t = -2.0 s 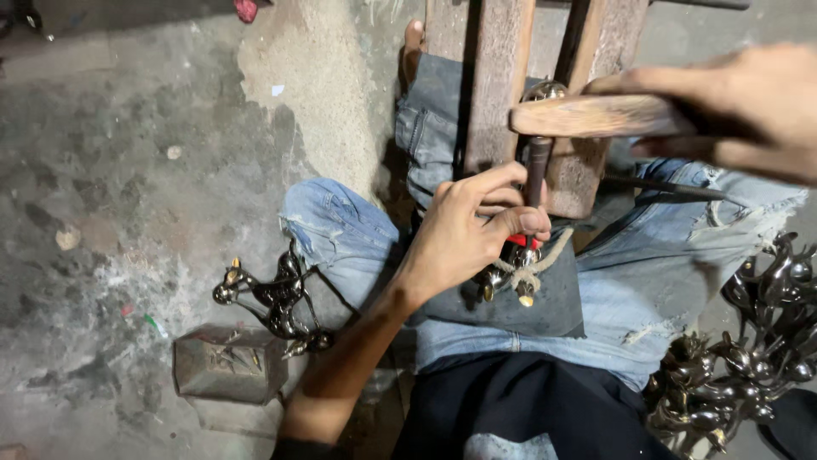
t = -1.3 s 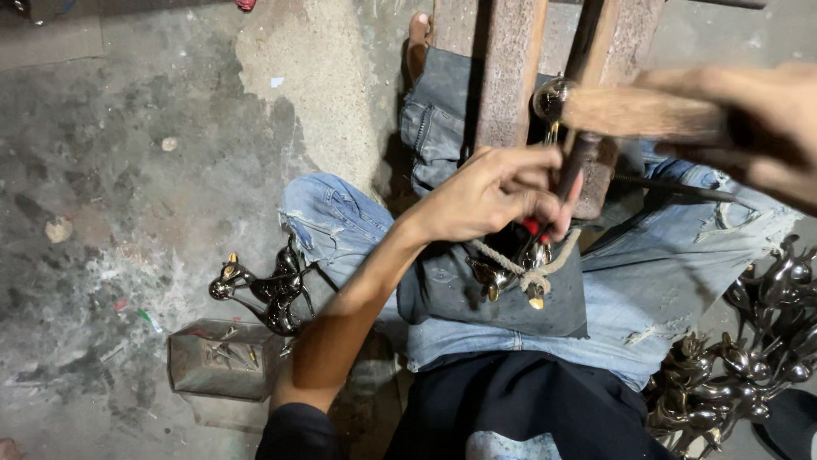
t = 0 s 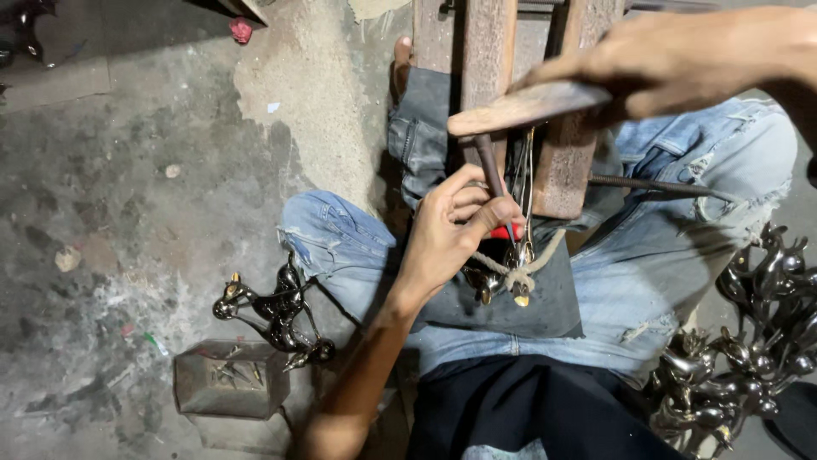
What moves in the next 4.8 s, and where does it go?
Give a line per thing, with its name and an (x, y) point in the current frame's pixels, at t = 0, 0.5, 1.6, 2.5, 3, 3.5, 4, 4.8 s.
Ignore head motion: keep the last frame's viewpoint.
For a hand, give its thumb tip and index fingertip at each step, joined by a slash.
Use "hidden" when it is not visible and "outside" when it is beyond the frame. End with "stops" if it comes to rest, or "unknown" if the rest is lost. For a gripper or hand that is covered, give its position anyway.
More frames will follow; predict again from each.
wooden striking block: (555, 102) (601, 24) (708, 36) (719, 264) (731, 274) (742, 283) (750, 224) (754, 236)
metal chisel: (494, 181) (503, 176) (533, 174) (591, 198) (610, 225) (610, 233) (593, 218) (551, 174)
left hand: (513, 202)/(507, 198) (520, 200)/(514, 192) (542, 197)/(534, 180) (557, 228)/(591, 195) (573, 246)/(614, 234) (571, 246)/(612, 242) (548, 225)/(590, 215) (550, 212)/(561, 187)
right hand: (612, 105)/(545, 59) (596, 86)/(607, 35) (672, 109)/(633, 57) (722, 247)/(738, 241) (721, 248)/(728, 239) (712, 263)/(723, 248) (700, 240)/(714, 222) (699, 234)/(730, 206)

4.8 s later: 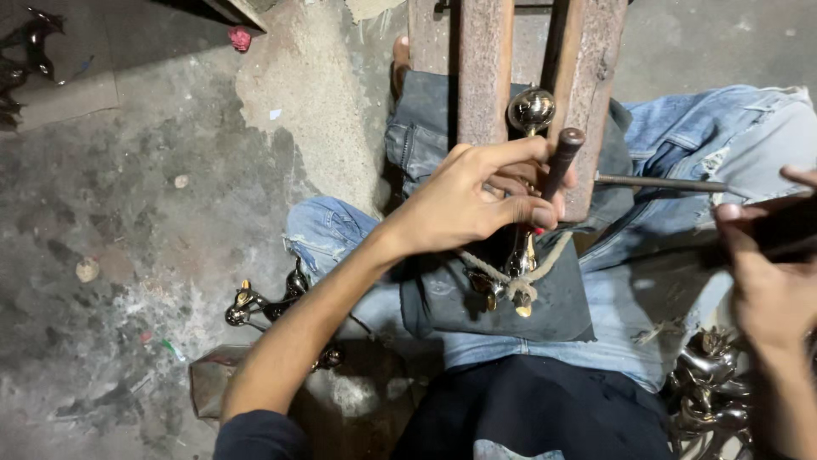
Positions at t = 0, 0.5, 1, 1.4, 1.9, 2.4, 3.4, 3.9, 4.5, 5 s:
wooden striking block: (779, 230) (781, 162) (779, 177) (705, 128) (683, 79) (641, 22) (673, 18) (669, 80) (647, 76) (718, 50)
metal chisel: (555, 175) (591, 180) (585, 181) (578, 171) (545, 160) (516, 161) (490, 166) (525, 168) (546, 165) (556, 161)
left hand: (555, 216)/(566, 188) (576, 214)/(590, 195) (572, 213)/(589, 197) (554, 195)/(581, 172) (545, 194)/(552, 169) (533, 191)/(525, 175) (515, 193)/(505, 180) (543, 198)/(535, 169) (543, 199)/(552, 158) (555, 198)/(558, 160)
right hand: (719, 228)/(752, 198) (730, 224)/(750, 198) (742, 181)/(734, 202) (706, 173)/(717, 119) (680, 138)/(685, 63) (622, 73)/(594, 8) (632, 61)/(645, 51) (647, 137)/(664, 91) (658, 117)/(655, 85) (668, 125)/(665, 107)

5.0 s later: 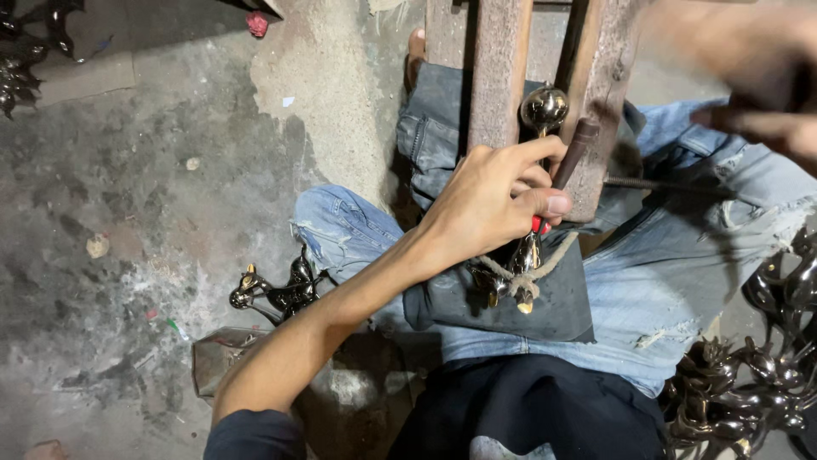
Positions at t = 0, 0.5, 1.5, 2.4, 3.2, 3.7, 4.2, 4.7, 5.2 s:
wooden striking block: (740, 57) (748, 123) (807, 185) (764, 296) (721, 266) (746, 92) (539, 16) (553, 107) (553, 107)
metal chisel: (569, 161) (586, 170) (596, 157) (636, 253) (632, 246) (427, 162) (428, 265) (455, 254) (481, 247)
shiny metal deer figurine: (527, 245) (527, 245) (527, 245) (527, 245) (527, 245) (527, 245) (527, 245) (527, 249) (557, 244)
rope loop: (522, 282) (522, 282) (522, 282) (522, 282) (522, 282) (522, 282) (522, 282) (521, 273) (531, 267)
left hand: (566, 198)/(570, 160) (574, 205)/(591, 161) (585, 210)/(599, 182) (592, 264)/(631, 266) (574, 240)/(613, 243) (458, 190)/(456, 171) (449, 283)/(447, 269) (483, 260)/(473, 255) (525, 268)/(485, 240)
right hand: (684, 132)/(682, 113) (716, 190)/(698, 150) (718, 231)/(752, 217) (706, 278)/(756, 265) (708, 286)/(744, 257) (655, 146)/(740, 105) (528, 35)/(556, 1) (524, 258)/(519, 210) (603, 259)/(612, 218)

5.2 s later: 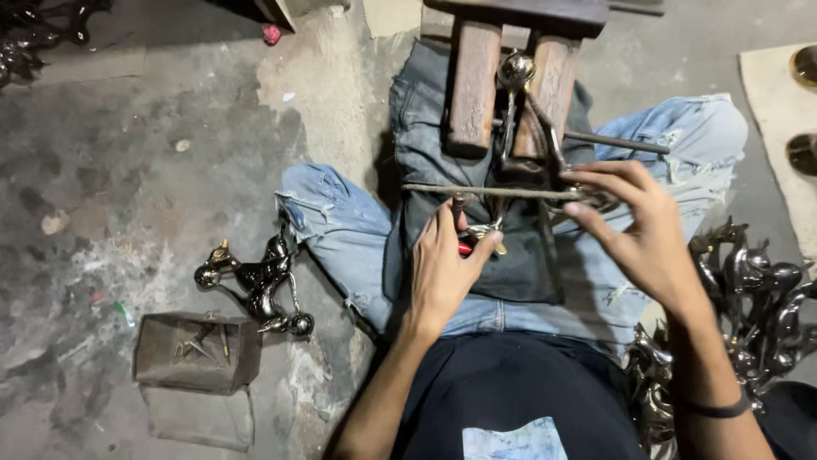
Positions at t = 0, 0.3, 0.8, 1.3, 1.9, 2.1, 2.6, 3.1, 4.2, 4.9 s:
wooden striking block: (521, 10) (521, 10) (521, 10) (521, 10) (521, 10) (521, 10) (521, 10) (521, 10) outside (615, 101)
metal chisel: (458, 215) (458, 222) (434, 239) (452, 305) (468, 293) (473, 289) (434, 252) (384, 232) (501, 123) (548, 148)
shiny metal deer figurine: (526, 179) (527, 180) (519, 188) (466, 215) (497, 199) (492, 199) (491, 189) (486, 181) stops
rope loop: (504, 193) (508, 191) (509, 176) (465, 200) (488, 163) (497, 189) (495, 267) (490, 249) stops
left hand: (498, 235)/(462, 210) (505, 237)/(476, 221) (481, 234)/(463, 229) (479, 269)/(451, 261) (530, 277)/(515, 249) (524, 276)/(483, 260) (515, 291)/(469, 222) (437, 241)/(431, 219) (518, 156)/(520, 125) (537, 179)/(558, 159)
right hand: (565, 208)/(570, 172) (600, 224)/(612, 186) (549, 215)/(565, 175) (486, 267)/(496, 225) (519, 227)/(526, 203) (555, 235)/(550, 220) (581, 265)/(580, 245) (620, 99)/(616, 96) (582, 13)/(572, 17) (634, 165)/(642, 141)

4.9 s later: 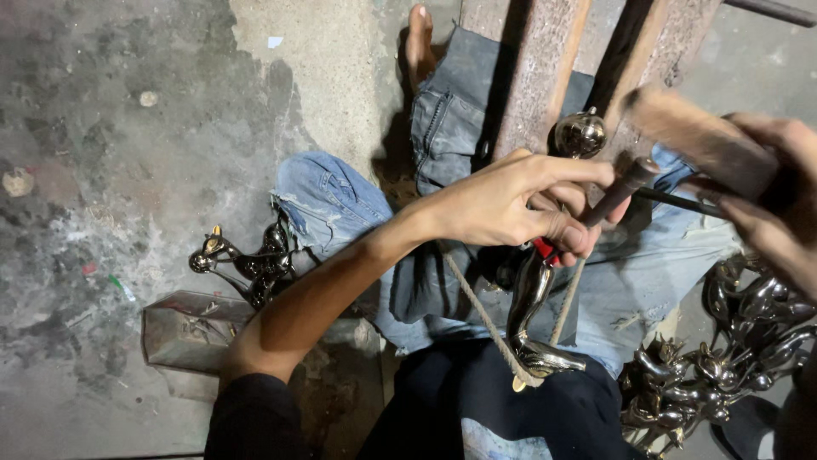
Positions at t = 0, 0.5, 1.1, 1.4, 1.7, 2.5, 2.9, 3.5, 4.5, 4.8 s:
wooden striking block: (715, 147) (727, 152) (799, 102) (778, 116) (738, 156) (677, 165) (707, 132) (729, 166) (637, 306) (626, 311)
metal chisel: (610, 199) (601, 198) (570, 182) (573, 179) (562, 185) (630, 190) (647, 177) (573, 182) (530, 150) (517, 136)
shiny metal deer figurine: (534, 279) (534, 279) (534, 279) (534, 279) (534, 279) (534, 279) (534, 279) (534, 279) (567, 247) (558, 241)
left hand: (588, 238)/(619, 214) (582, 234)/(604, 214) (562, 229)/(574, 197) (567, 228)/(587, 194) (557, 227)/(571, 199) (638, 226)/(636, 194) (658, 214)/(661, 186) (602, 212)/(594, 197) (564, 181)/(550, 151) (548, 169)/(538, 138)
right hand: (697, 187)/(716, 156) (711, 179)/(709, 135) (726, 176)/(701, 156) (713, 181)/(702, 153) (695, 204)/(719, 133) (653, 209)/(680, 140) (664, 192)/(720, 124) (650, 209)/(694, 159) (574, 348)/(584, 307) (561, 336)/(576, 299)

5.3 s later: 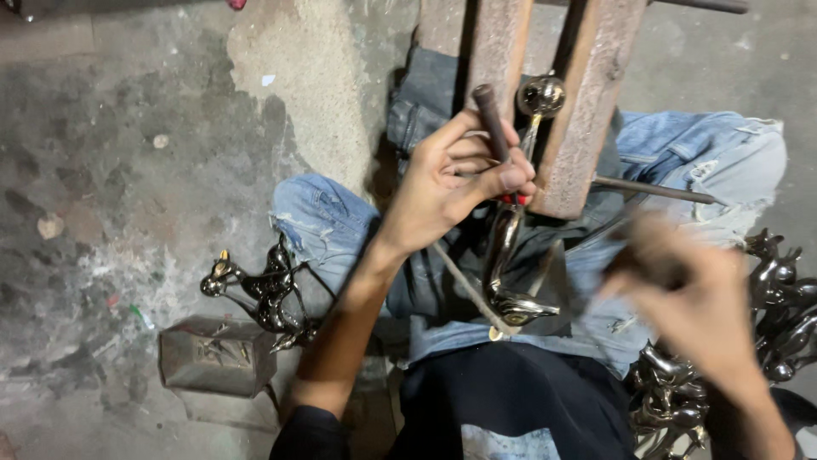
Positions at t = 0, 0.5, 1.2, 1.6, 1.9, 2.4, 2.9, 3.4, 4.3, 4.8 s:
wooden striking block: (657, 256) (758, 224) (685, 109) (676, 84) (728, 21) (603, 53) (699, 26) hidden hidden (727, 85)
metal chisel: (495, 134) (554, 130) (567, 148) (548, 136) (521, 134) (496, 134) (488, 137) (489, 142) (469, 140) (452, 144)
left hand: (516, 175)/(515, 142) (551, 179)/(565, 153) (556, 191)/(570, 166) (537, 171)/(550, 154) (513, 163)/(523, 149) (513, 166)/(504, 154) (507, 165)/(501, 148) (509, 174)/(505, 154) (488, 172)/(481, 152) (475, 179)/(468, 152)
right hand: (612, 281)/(619, 253) (778, 196)/(765, 194) (690, 114)/(696, 107) (681, 94)/(680, 71) (666, 82)/(655, 45) (633, 89)/(612, 45) (610, 62)/(606, 48) outside outside (663, 131)/(713, 116)

